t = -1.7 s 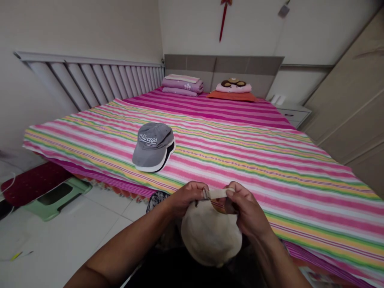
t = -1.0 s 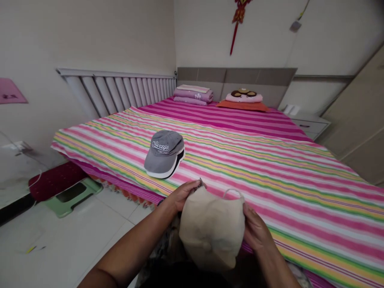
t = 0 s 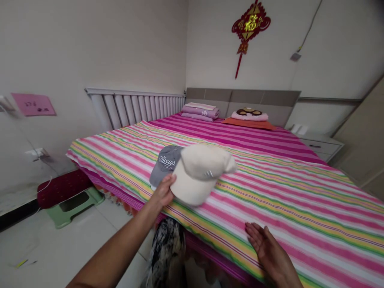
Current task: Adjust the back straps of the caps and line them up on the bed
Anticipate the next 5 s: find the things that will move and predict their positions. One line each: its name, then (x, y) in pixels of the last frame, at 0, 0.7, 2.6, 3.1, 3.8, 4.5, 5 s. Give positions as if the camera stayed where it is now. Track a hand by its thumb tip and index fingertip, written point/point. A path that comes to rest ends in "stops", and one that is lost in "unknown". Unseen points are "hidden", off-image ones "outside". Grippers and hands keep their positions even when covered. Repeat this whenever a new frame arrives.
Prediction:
beige baseball cap: (201, 170) (170, 164) (180, 166) stops
left hand: (178, 176)/(180, 172) (153, 173)/(153, 171) (163, 185)/(161, 177) (162, 186)/(160, 177) (167, 186)/(164, 177) (185, 217)/(185, 212) (216, 201)/(220, 234)
right hand: (260, 225)/(254, 223) (257, 225)/(255, 226) (260, 228)/(255, 227) (261, 227)/(255, 226) (257, 228)/(252, 228) (210, 276)/(216, 287) (307, 242)/(278, 250)

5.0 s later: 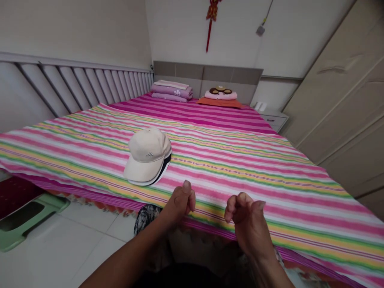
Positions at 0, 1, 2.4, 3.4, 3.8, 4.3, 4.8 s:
beige baseball cap: (147, 154) (147, 154) (209, 214) (204, 244) (196, 250) (197, 254) (200, 254)
left hand: (187, 181)/(193, 210) (136, 179)/(136, 180) (173, 193)/(187, 200) (197, 204)/(199, 201) (199, 202)/(203, 198) (205, 201)/(208, 199) (209, 212)/(210, 198)
right hand: (260, 199)/(240, 210) (201, 222)/(200, 227) (238, 195)/(228, 182) (250, 232)/(245, 231) (247, 225)/(238, 227) (233, 199)/(227, 204) (216, 199)/(217, 209)

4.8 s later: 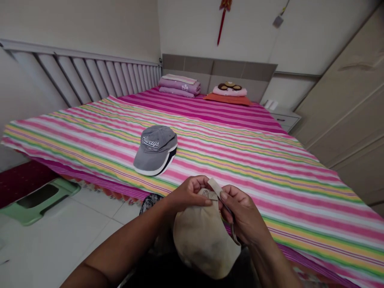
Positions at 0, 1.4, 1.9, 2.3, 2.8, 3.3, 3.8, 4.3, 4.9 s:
right hand: (221, 191)/(221, 200) (225, 197)/(228, 205) (223, 196)/(226, 205) (222, 193)/(226, 201) (222, 191)/(224, 200) (221, 192)/(223, 202) (221, 194)/(223, 203) (223, 193)/(222, 203) (220, 198)/(224, 203)

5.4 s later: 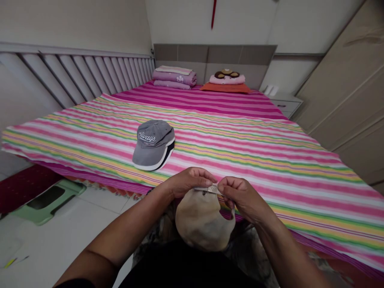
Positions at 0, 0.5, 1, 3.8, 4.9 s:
beige baseball cap: (205, 221) (206, 222) (207, 221) (230, 203) (281, 163)
left hand: (211, 183)/(215, 182) (209, 182)/(208, 188) (207, 186)/(206, 191) (202, 158)/(224, 160) (211, 179)/(220, 180)
right hand: (217, 185)/(221, 193) (223, 182)/(219, 199) (223, 185)/(229, 201) (249, 211)/(232, 208) (297, 181)/(293, 181)

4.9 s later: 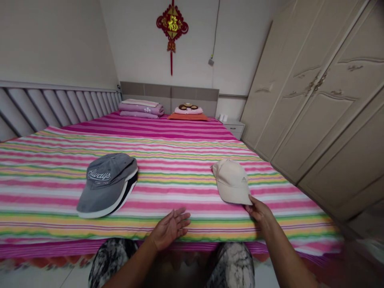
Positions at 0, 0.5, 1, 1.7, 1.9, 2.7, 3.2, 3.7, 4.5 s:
beige baseball cap: (232, 181) (233, 183) (233, 186) (217, 192) stops
gray cap with white lettering: (106, 182) (106, 182) (106, 182) (106, 182) (106, 182) (105, 171) (161, 188) (176, 239) (177, 244)
left hand: (175, 210)/(184, 209) (176, 212)/(184, 210) (172, 212)/(180, 210) (109, 212)/(112, 209) (96, 216)/(95, 217) (87, 188)/(82, 188) (137, 228)/(142, 212) (137, 219)/(155, 218) (130, 221)/(141, 217)
right hand: (248, 194)/(246, 194) (241, 200)/(245, 199) (243, 204)/(247, 202) (206, 231)/(207, 227) (184, 242)/(187, 238) (183, 249)/(186, 247) (186, 209)/(175, 211) (192, 207)/(182, 213) (206, 226)/(203, 220)

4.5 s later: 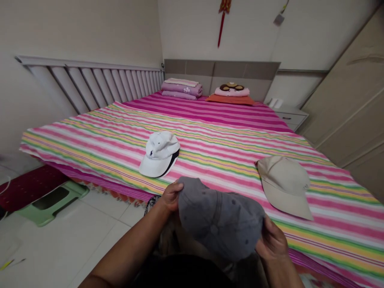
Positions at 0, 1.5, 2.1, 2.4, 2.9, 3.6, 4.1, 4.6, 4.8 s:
gray cap with white lettering: (220, 219) (223, 252) (219, 248) (219, 248) (217, 247) (214, 245) stops
left hand: (183, 186)/(190, 186) (214, 202)/(216, 201) (212, 199)/(212, 196) (213, 199)/(212, 196) (213, 198)/(212, 196) (209, 195)/(209, 194) (209, 195)/(209, 195) (214, 201)/(210, 196) (213, 203)/(211, 199)
right hand: (259, 215)/(253, 209) (247, 200)/(239, 202) (224, 198)/(228, 208) (220, 201)/(223, 210) (220, 199)/(221, 206) (218, 195)/(220, 205) (215, 199)/(217, 206) (220, 196)/(217, 198) (219, 198)/(216, 199)

